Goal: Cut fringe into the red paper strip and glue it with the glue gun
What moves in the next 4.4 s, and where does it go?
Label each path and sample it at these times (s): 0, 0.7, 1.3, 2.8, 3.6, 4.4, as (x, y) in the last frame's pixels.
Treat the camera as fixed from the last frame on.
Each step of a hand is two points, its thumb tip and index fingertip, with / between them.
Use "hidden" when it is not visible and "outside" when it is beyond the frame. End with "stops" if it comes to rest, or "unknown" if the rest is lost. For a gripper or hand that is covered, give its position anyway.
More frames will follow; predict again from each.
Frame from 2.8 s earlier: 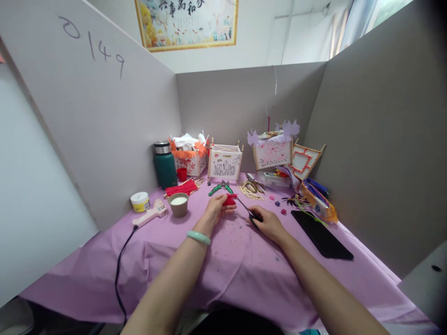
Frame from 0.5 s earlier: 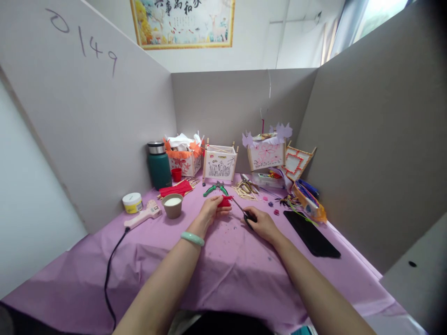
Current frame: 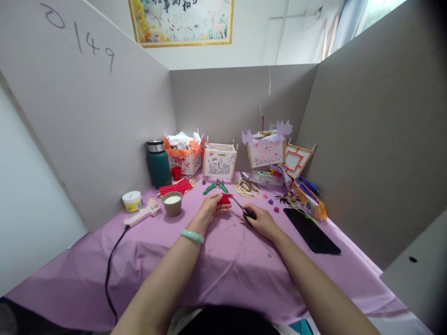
black-handled scissors: (244, 210) (245, 211) (243, 212) (260, 209) stops
right hand: (242, 217)/(241, 210) (243, 217)/(241, 210) (241, 219)/(239, 211) (224, 203)/(229, 204) (227, 200)/(227, 208) (228, 199)/(228, 202)

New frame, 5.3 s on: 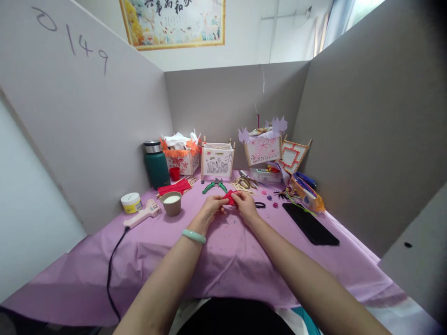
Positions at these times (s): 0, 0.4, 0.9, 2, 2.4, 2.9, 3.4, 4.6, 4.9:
red folded paper piece: (229, 197) (227, 196) (229, 202) (228, 200) (229, 200) (229, 201) (229, 202) (220, 198) (220, 197)
black-handled scissors: (258, 205) (258, 205) (258, 205) (258, 205) (258, 205) (258, 205) (258, 205) (250, 211) (242, 208)
left hand: (231, 200)/(228, 200) (227, 198)/(224, 197) (229, 196)/(228, 198) (224, 193)/(225, 193) (227, 201)/(229, 198) (230, 199)/(227, 193) (228, 199)/(227, 201) (219, 193)/(219, 193) (219, 193)/(218, 193)
right hand: (231, 193)/(233, 197) (229, 196)/(232, 197) (236, 191)/(235, 191) (232, 196)/(234, 201) (232, 196)/(235, 201) (231, 198)/(233, 202) (233, 198)/(233, 197) (256, 209)/(255, 205) (242, 209)/(247, 206)

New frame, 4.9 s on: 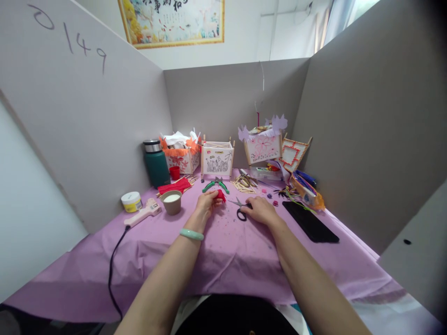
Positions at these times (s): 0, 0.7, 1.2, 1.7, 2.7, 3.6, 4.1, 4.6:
black-handled scissors: (242, 207) (250, 197) (237, 201) (232, 206) stops
right hand: (242, 208)/(247, 204) (248, 196)/(249, 195) (231, 202)/(229, 197) (229, 211)/(227, 206) stops

